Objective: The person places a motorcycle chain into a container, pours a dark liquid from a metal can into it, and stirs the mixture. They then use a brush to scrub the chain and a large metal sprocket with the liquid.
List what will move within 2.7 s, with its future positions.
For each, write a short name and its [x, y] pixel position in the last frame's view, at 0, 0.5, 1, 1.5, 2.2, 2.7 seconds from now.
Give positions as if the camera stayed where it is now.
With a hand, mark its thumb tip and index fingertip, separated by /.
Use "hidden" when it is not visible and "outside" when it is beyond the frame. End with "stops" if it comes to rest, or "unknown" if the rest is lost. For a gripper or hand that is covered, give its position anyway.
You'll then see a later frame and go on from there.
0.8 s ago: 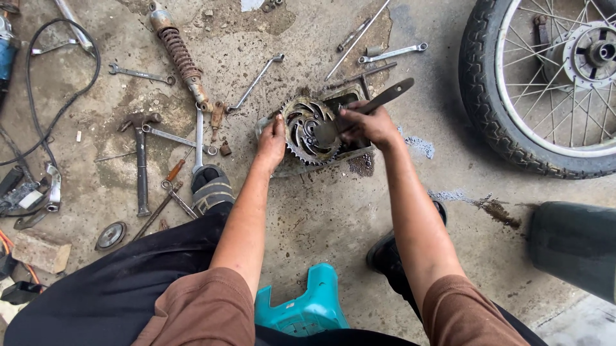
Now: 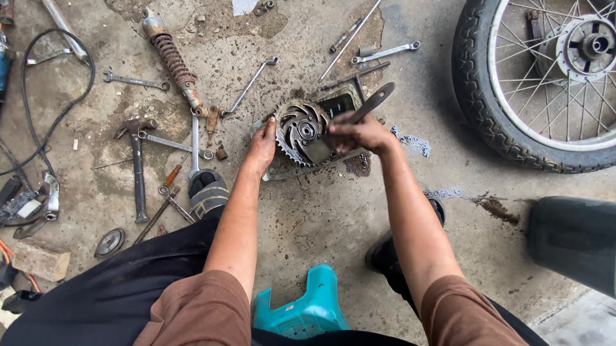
dark-handled paintbrush: [350, 121] [331, 117] [338, 107] [332, 108] [336, 114] [331, 118]
right hand: [328, 130]/[327, 123] [314, 119]/[311, 114] [329, 104]/[332, 101] [313, 105]/[314, 104] [315, 121]/[313, 115] [314, 129]/[308, 123]

